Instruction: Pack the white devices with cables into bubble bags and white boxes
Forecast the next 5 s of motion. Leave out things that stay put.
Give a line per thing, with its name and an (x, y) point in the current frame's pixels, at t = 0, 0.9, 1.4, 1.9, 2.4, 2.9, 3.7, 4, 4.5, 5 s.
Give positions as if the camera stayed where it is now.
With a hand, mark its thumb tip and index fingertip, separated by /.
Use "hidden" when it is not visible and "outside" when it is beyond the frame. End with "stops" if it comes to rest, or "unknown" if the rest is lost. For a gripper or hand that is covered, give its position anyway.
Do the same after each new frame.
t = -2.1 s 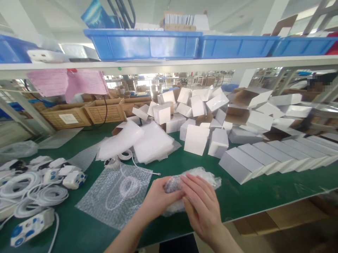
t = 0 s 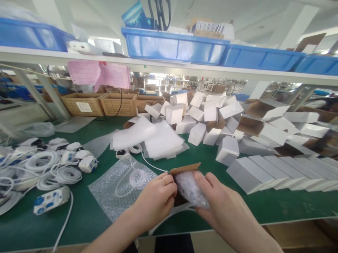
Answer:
bubble-wrapped white device with cable: (191, 189) (156, 207) (158, 206) (150, 200) (142, 195) (146, 194) (136, 201) (136, 202) (137, 200) (126, 202)
white cardboard box: (181, 184) (163, 199) (165, 201) (149, 187) (142, 186) (142, 188) (142, 194) stops
left hand: (168, 192)/(173, 200) (141, 206)/(148, 216) (138, 233)/(147, 229) (143, 212)/(156, 200) (146, 215)/(151, 222) (137, 217)/(148, 216) (125, 210)/(130, 224) (123, 208)/(120, 226) (122, 204)/(115, 223) (113, 199)/(110, 208)
right hand: (204, 203)/(192, 181) (167, 212)/(165, 212) (176, 225)/(177, 231) (169, 186)/(163, 196) (148, 192)/(139, 202) (156, 205)/(144, 185) (155, 188)/(154, 192) (149, 193)/(149, 196) (156, 185)/(155, 191) (153, 183)/(151, 192)

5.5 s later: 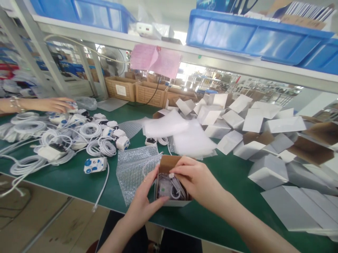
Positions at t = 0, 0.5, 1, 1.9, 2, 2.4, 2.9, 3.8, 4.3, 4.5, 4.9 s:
bubble-wrapped white device with cable: (170, 188) (176, 192) (180, 196) hidden hidden hidden hidden hidden hidden hidden hidden
white cardboard box: (173, 184) (176, 180) (184, 183) (189, 183) (189, 185) (189, 197) (187, 194) (190, 192) (255, 194) (275, 195) (273, 202)
clear bubble bag: (135, 172) (135, 172) (135, 172) (135, 172) (135, 172) (135, 172) (135, 172) (135, 172) (135, 172) (148, 178) (150, 188)
left hand: (165, 194)/(159, 167) (167, 193)/(174, 182) (177, 201)/(179, 190) (188, 201)/(189, 196) (186, 202)/(188, 196) (173, 228)/(186, 228) (172, 201)/(183, 186) (169, 201)/(181, 185) (158, 200)/(165, 186) (164, 205)/(170, 193) (169, 215)/(178, 217)
right hand: (177, 174)/(171, 178) (179, 181)/(175, 186) (181, 181)/(176, 177) (181, 187)/(177, 178) (182, 189)/(177, 178) (184, 212)/(179, 195) (182, 210)/(175, 192) (181, 212)/(176, 194) (255, 203)/(259, 192) (263, 199)/(264, 191) (177, 196)/(178, 182)

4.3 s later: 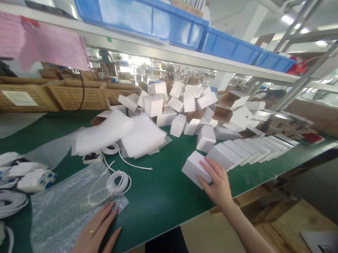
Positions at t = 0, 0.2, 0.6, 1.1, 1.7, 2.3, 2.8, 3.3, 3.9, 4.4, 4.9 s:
white cardboard box: (196, 169) (210, 161) (211, 166) stops
clear bubble bag: (74, 214) (91, 214) (96, 226) (181, 179) (180, 172) stops
white and blue device with cable: (92, 158) (92, 158) (92, 158) (92, 158) (100, 171) (85, 240) (139, 195) (130, 225) (127, 225) (130, 213) (131, 219)
coiled white cable: (118, 183) (118, 183) (118, 183) (118, 183) (118, 183) (123, 189) (68, 221) stops
left hand: (115, 230)/(119, 208) (123, 230)/(127, 212) (125, 242)/(136, 237) (34, 216)/(33, 206) (106, 168)/(103, 166) (83, 239)/(83, 222) (131, 209)/(132, 190) (134, 221)/(126, 201) (123, 237)/(119, 213) (132, 222)/(121, 212) (129, 234)/(124, 204)
right hand: (201, 174)/(201, 163) (204, 167)/(204, 160) (137, 209)/(136, 193) (195, 161)/(194, 159) (144, 204)/(139, 195) (123, 210)/(117, 197) (140, 186)/(135, 180) (144, 227)/(125, 214) (128, 221)/(128, 207) (133, 229)/(138, 196) (137, 228)/(138, 223)

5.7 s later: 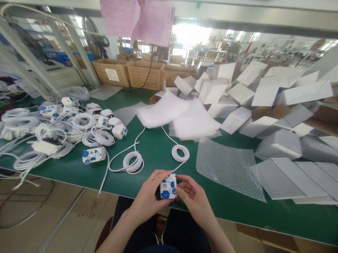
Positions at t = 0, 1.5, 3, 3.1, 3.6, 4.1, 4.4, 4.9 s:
clear bubble bag: (228, 167) (191, 175) (180, 177) (181, 177) (181, 175) (181, 176) (177, 176) (179, 169)
white and blue device with cable: (168, 187) (276, 179) (171, 163) (170, 162) (167, 156) (165, 156) (164, 156) (164, 153)
left hand: (172, 197)/(172, 174) (179, 172)/(179, 174) (207, 216)/(201, 201) (175, 194)/(179, 187) (170, 187)/(175, 187) (165, 186)/(175, 188) (160, 186)/(173, 185) (161, 170)/(168, 170)
right hand: (176, 187)/(174, 180) (273, 191)/(284, 176) (173, 171)/(175, 162) (172, 167)/(175, 160) (171, 167)/(171, 154) unknown

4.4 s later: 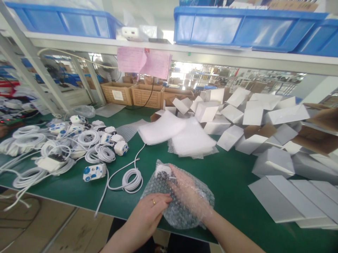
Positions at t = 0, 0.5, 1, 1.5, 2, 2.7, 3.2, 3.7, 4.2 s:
clear bubble bag: (177, 195) (179, 188) (177, 174) (175, 175) (174, 183) (192, 189) (226, 183) (241, 200) (235, 196)
white and blue device with cable: (164, 174) (164, 170) (163, 167) (162, 173) (165, 179) (185, 187) (224, 184) (241, 201) (235, 197)
white cardboard box: (273, 163) (273, 163) (273, 163) (273, 163) (273, 163) (273, 163) (273, 163) (273, 163) (273, 149)
left hand: (160, 205)/(173, 205) (160, 188)/(168, 188) (159, 180)/(164, 182) (158, 182)/(165, 182) (157, 189)/(162, 179) (193, 186)/(188, 185) (229, 175)/(222, 171) (252, 156)/(249, 149) (286, 160)/(276, 150)
right hand: (171, 181)/(168, 166) (178, 176)/(175, 174) (176, 187)/(170, 187) (177, 189)/(172, 182) (178, 192)/(174, 195) (203, 202)/(199, 186) (232, 202)/(217, 169) (262, 205)/(236, 191) (241, 207)/(230, 187)

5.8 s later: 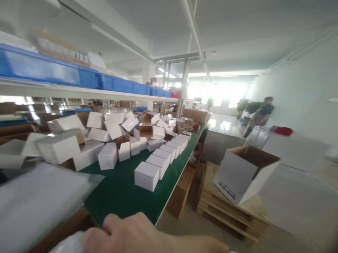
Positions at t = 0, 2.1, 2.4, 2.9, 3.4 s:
clear bubble bag: (71, 244) hidden outside outside outside

